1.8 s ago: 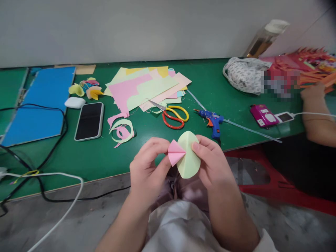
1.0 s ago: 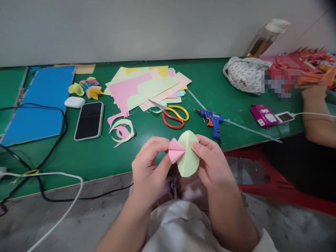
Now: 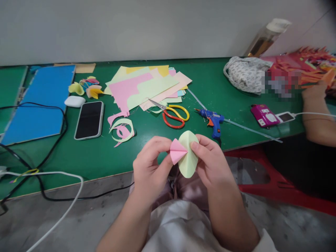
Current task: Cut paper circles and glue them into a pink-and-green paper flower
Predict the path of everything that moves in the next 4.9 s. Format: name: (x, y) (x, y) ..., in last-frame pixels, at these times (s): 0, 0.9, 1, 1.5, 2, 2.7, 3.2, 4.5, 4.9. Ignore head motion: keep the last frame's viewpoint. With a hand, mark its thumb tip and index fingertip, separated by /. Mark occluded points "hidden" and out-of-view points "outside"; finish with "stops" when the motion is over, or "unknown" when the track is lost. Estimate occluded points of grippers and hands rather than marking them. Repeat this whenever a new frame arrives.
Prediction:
pink and green paper flower: (185, 154) (191, 144) (191, 143) (189, 149) (187, 149) stops
left hand: (178, 152)/(181, 149) (171, 144)/(173, 131) (170, 142)/(175, 134) (173, 151)/(171, 137) (174, 153)/(174, 137) (175, 151)/(178, 133) (179, 153)/(180, 134) (179, 151)/(181, 136) (177, 153)/(182, 136)
right hand: (188, 141)/(189, 149) (193, 148)/(194, 146) (193, 150)/(195, 147) (208, 141)/(211, 132) (197, 149)/(195, 148) (191, 148)/(189, 149) (192, 147)/(190, 149) (192, 147)/(190, 150) (191, 150)/(196, 139)

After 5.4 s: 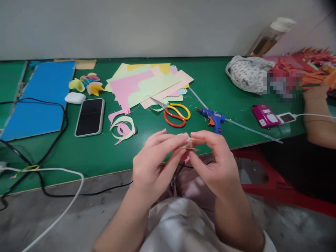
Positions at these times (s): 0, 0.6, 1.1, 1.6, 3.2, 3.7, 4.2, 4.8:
pink and green paper flower: (188, 149) (196, 144) (197, 143) (194, 149) (201, 193) (200, 194) (194, 179) (190, 165)
left hand: (180, 152)/(189, 136) (178, 151)/(185, 139) (184, 152)/(188, 141) (193, 157)/(181, 129) (197, 183)/(193, 158) (191, 186)/(191, 164) (187, 179)/(186, 163) (183, 169)/(178, 157)
right hand: (191, 151)/(190, 135) (199, 137)/(202, 128) (198, 140)/(206, 127) (197, 142)/(202, 132) (195, 194)/(203, 185) (195, 199)/(199, 190) (201, 186)/(219, 160) (199, 169)/(221, 142)

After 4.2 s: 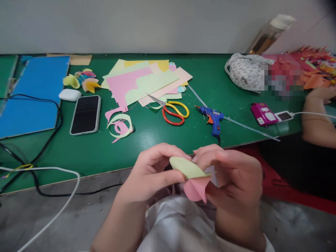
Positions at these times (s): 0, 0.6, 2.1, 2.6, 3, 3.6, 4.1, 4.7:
pink and green paper flower: (193, 177) (188, 164) (182, 140) (179, 148) (182, 146) (175, 140) (165, 134) (157, 138)
blue hot glue gun: (213, 116) (213, 116) (213, 116) (213, 116) (213, 116) (212, 116) (226, 119) (217, 156)
left hand: (185, 178)/(185, 161) (181, 167)/(177, 155) (174, 143)/(171, 133) (174, 143)/(174, 142) (175, 144)/(175, 143) (167, 138)/(162, 141) (152, 137)/(149, 144) (144, 144)/(141, 154)
right hand: (200, 184)/(219, 157) (198, 167)/(221, 140) (195, 134)/(194, 137) (186, 135)/(185, 141) (187, 132)/(184, 136) (211, 124)/(216, 126) (221, 136)/(216, 131) (200, 156)/(209, 159)

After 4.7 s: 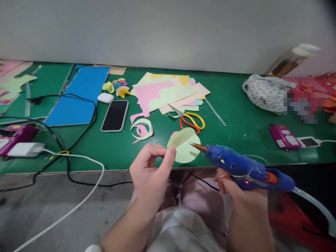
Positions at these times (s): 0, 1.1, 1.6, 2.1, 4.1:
blue hot glue gun: (243, 170) (234, 170) (234, 170) hidden (237, 169)
left hand: (170, 148)/(168, 157) (174, 153)/(172, 161) (174, 153)/(172, 161) (174, 154)/(173, 161) (177, 154)/(174, 161)
right hand: (217, 169)/(226, 173) (214, 169)/(221, 182) (214, 170)/(219, 181) unknown

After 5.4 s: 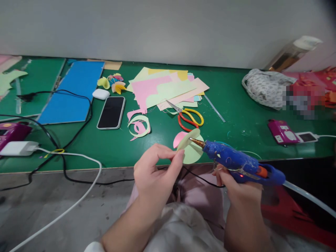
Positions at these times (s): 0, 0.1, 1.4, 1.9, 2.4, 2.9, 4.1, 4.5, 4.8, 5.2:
pink and green paper flower: (189, 146) (190, 146) (192, 148) (194, 149) (194, 149) (187, 146) (205, 151) (205, 156) (207, 158) (208, 158)
blue hot glue gun: (240, 164) (240, 164) (243, 164) (245, 163) (246, 135) (221, 126) (230, 127) stops
left hand: (178, 153)/(176, 161) (179, 153)/(177, 161) (182, 154)/(181, 162) (184, 155)/(183, 162) (180, 148)/(174, 156) (175, 143)/(167, 153) (192, 152)/(196, 142) (197, 152)/(199, 150) (200, 155)/(202, 155) (201, 156)/(204, 156)

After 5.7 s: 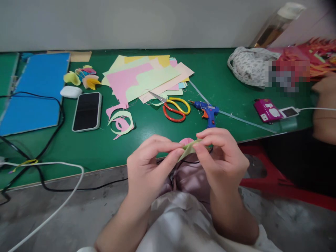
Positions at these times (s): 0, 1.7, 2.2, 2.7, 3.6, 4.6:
pink and green paper flower: (188, 147) (196, 156) (195, 157) (193, 150) (191, 141) (190, 143)
left hand: (181, 149)/(185, 148) (184, 172)/(190, 175) (185, 174)/(193, 173) (180, 158)/(187, 156) (178, 144)/(177, 144) (180, 152)/(182, 150)

